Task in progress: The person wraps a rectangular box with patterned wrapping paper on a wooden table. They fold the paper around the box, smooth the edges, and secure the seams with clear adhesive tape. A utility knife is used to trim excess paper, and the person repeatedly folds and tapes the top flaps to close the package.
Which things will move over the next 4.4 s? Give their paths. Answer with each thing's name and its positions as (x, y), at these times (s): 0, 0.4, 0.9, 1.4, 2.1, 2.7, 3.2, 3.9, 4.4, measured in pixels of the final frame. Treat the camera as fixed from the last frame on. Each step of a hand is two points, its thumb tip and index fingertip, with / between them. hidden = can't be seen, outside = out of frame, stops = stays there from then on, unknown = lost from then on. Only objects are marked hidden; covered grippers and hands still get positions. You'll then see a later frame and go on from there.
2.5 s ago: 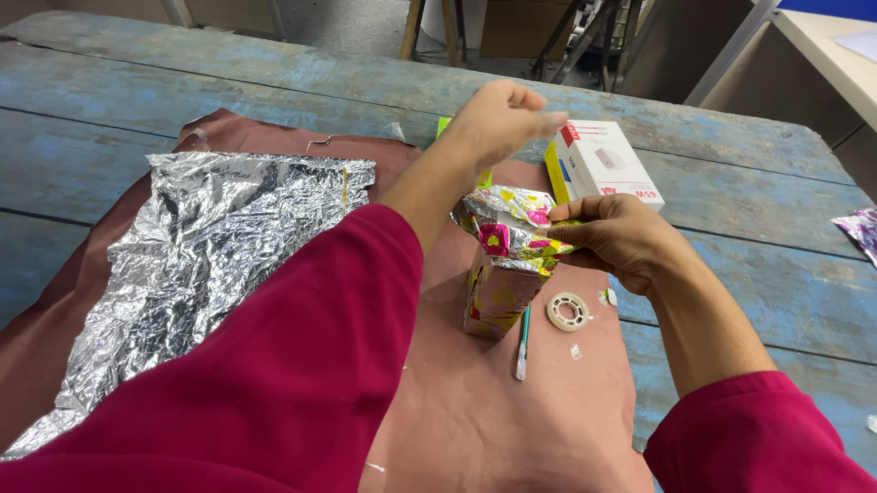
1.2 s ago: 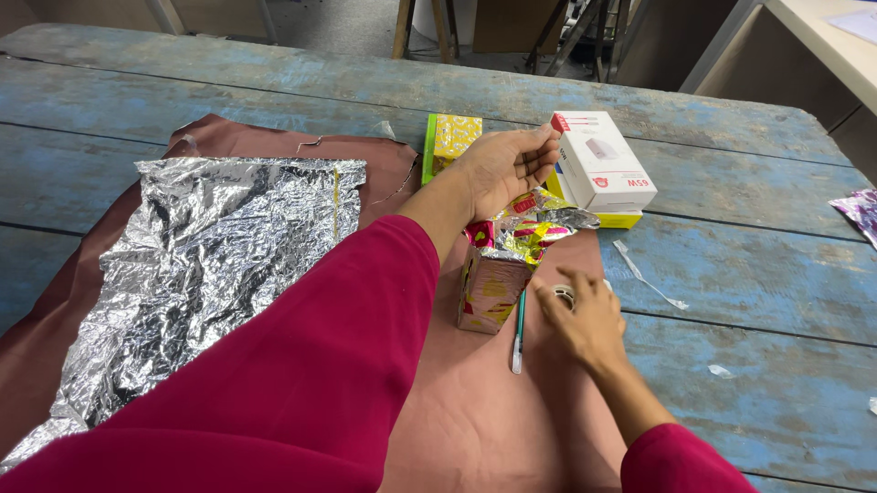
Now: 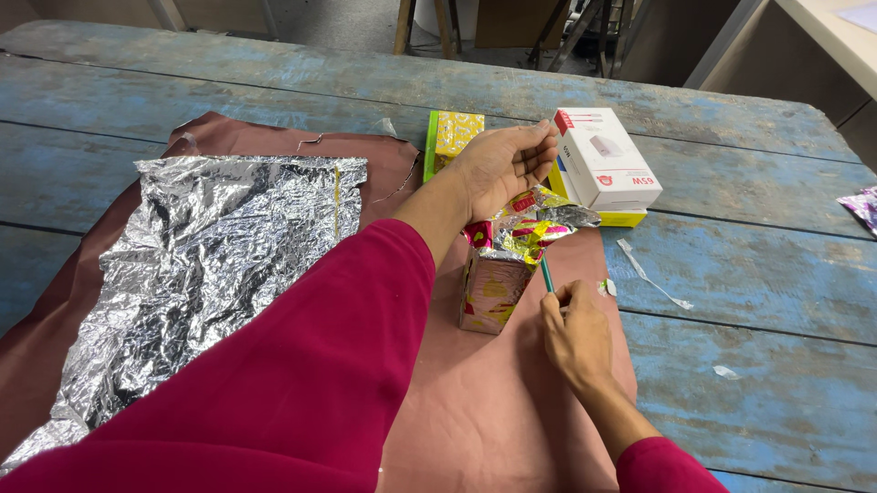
roll of clear tape: hidden (553, 309) (562, 296) (600, 152) hidden hidden hidden hidden hidden
teal pen-style craft knife: (550, 283) (553, 291) (569, 283) (640, 139) (610, 151) (593, 158) (599, 167) (597, 165) (591, 170)
left hand: (542, 123)/(552, 135) (543, 122)/(553, 134) (542, 122)/(552, 133) (571, 146)/(579, 133) (575, 163)/(582, 155) (567, 153)/(568, 161) (556, 137)/(561, 144) (573, 169)/(543, 130) (557, 150)/(542, 132)
right hand: (549, 298)/(561, 301) (530, 317)/(561, 310) (551, 301)/(567, 302) (604, 165)/(600, 163) (576, 178)/(577, 188) (570, 195)/(574, 201) (584, 190)/(596, 225) (582, 187)/(576, 206) (576, 194)/(576, 220)

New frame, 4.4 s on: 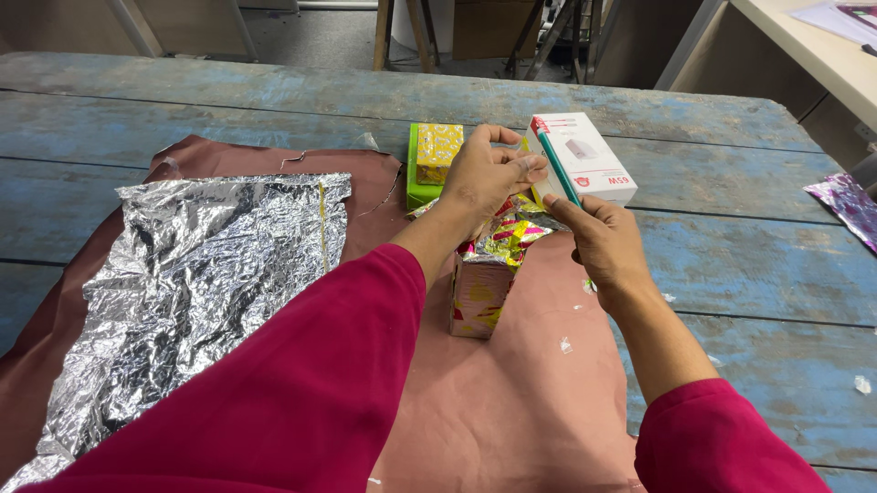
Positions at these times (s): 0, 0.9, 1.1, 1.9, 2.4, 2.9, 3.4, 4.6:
teal pen-style craft knife: (562, 175) (562, 181) (581, 194) (644, 214) (630, 209) (624, 189) (623, 180) (645, 182)
right hand: (551, 199)/(553, 224) (575, 196)/(566, 227) (594, 200)/(568, 215) (617, 190)/(625, 194) (612, 182)/(597, 179) (609, 180)/(581, 188) (599, 173)/(572, 184) (581, 178)/(580, 182)

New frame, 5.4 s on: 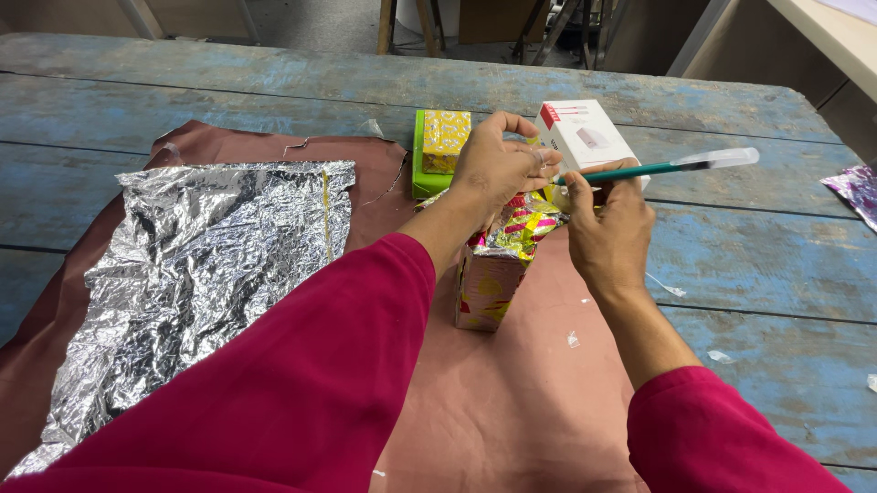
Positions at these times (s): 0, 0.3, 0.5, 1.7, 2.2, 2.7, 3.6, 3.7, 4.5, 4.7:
teal pen-style craft knife: (655, 168) (620, 181) (621, 245) (508, 325) stops
strip of clear tape: hidden hidden (530, 141) (531, 144) (544, 156) (549, 157) (565, 133) (568, 133) (562, 154) (553, 163)
left hand: (547, 153)/(532, 133) (544, 147)/(529, 130) (535, 129)/(522, 116) (516, 124)/(517, 119) (524, 126)/(525, 121) (529, 129)/(532, 122) (533, 129)/(547, 122) (535, 126)/(550, 123) (500, 74)/(526, 83) (498, 54)/(526, 61)
right hand: (574, 172)/(591, 175) (561, 193)/(580, 196) (565, 238)/(585, 246) (527, 296)/(543, 312) (562, 166)/(562, 176) (572, 168)/(569, 174) (590, 139)/(597, 150) (585, 141)/(603, 152) (558, 164)/(581, 155) (545, 187)/(579, 155)

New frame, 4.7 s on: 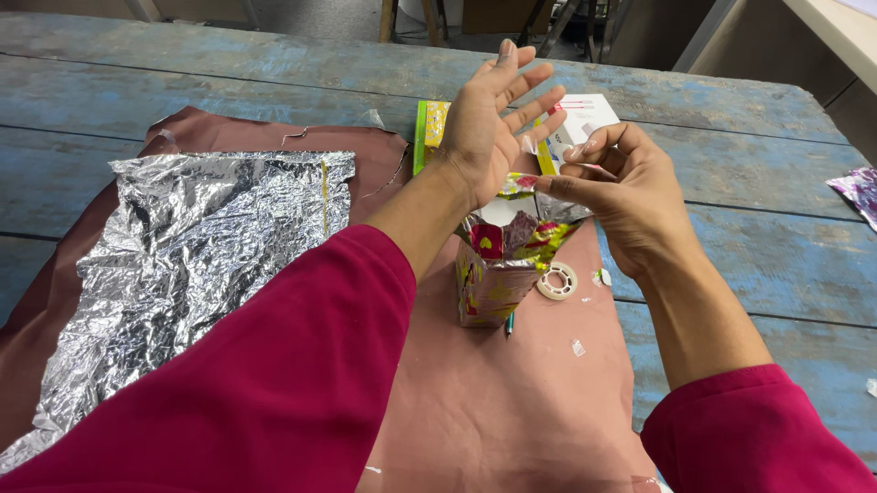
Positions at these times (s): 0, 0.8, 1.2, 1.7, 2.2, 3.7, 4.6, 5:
strip of clear tape: (559, 159) (586, 143) (571, 138) (516, 168) (505, 182) (521, 162) (530, 163) (529, 153)
left hand: (504, 43)/(533, 52) (506, 204)/(510, 161) (488, 200)/(508, 192) (494, 190)/(482, 112) (508, 139)/(480, 108) (491, 184)/(492, 122) (495, 198)/(490, 114) (503, 233)/(530, 125)
right hand: (550, 183)/(586, 151) (574, 162)/(608, 139) (598, 129)/(603, 143) (551, 166)/(565, 163) (539, 190)/(529, 186) (548, 174)/(547, 149) (548, 157)/(547, 145) (542, 165)/(537, 138)

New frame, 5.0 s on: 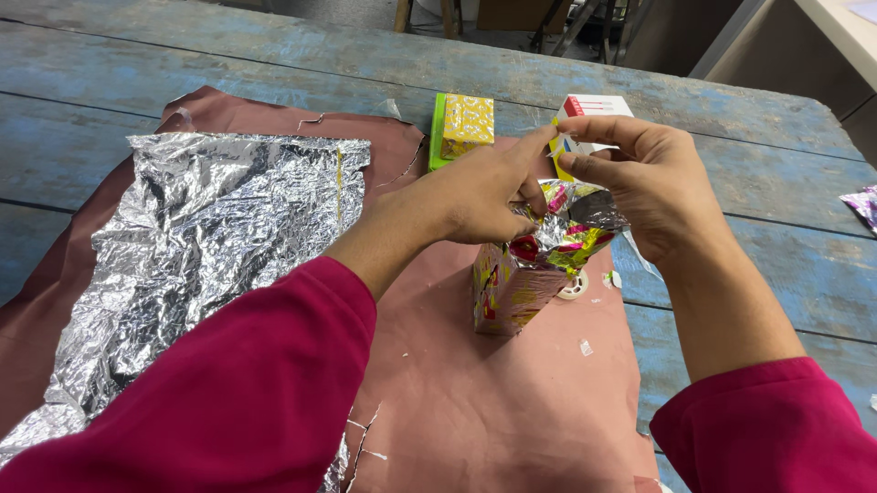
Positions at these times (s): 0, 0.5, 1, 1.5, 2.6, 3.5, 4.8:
strip of clear tape: (555, 148) (561, 139) (553, 131) (537, 150) (573, 171) (553, 157) (539, 192)
left hand: (522, 227)/(556, 120) (533, 215)/(559, 106) (524, 212)/(541, 98) (525, 213)/(540, 99) (523, 216)/(535, 104) (526, 216)/(534, 100) (521, 218)/(529, 94)
right hand: (568, 160)/(564, 133) (572, 146)/(572, 135) (564, 127)/(571, 115) (548, 147)/(559, 142) (584, 165)/(596, 161) (576, 135)/(589, 135) (557, 182)/(563, 181)

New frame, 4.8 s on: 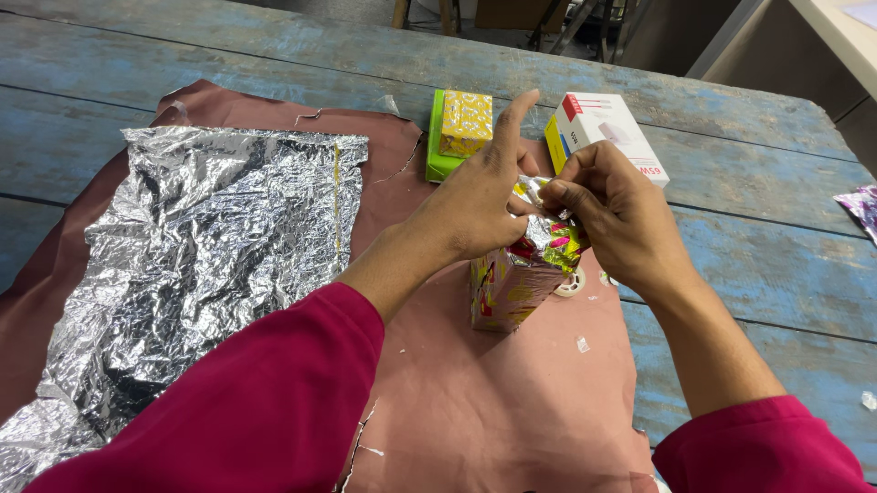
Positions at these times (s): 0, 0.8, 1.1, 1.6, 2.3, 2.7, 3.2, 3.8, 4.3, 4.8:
left hand: (521, 218)/(531, 94) (514, 167)/(497, 109) (524, 205)/(512, 195) (530, 201)/(524, 202) (523, 200)/(522, 206) (521, 199)/(514, 204) (522, 199)/(512, 204) (521, 200)/(512, 202) (520, 202)/(516, 202) (500, 179)/(501, 185)
right hand: (558, 183)/(563, 182) (558, 191)/(565, 191) (566, 191)/(573, 191) (559, 186)/(569, 186) (548, 202)/(562, 198) (549, 231)/(554, 222) (559, 245)/(553, 213) (570, 216)/(561, 213) (559, 220)/(553, 227) (600, 171)/(603, 193)

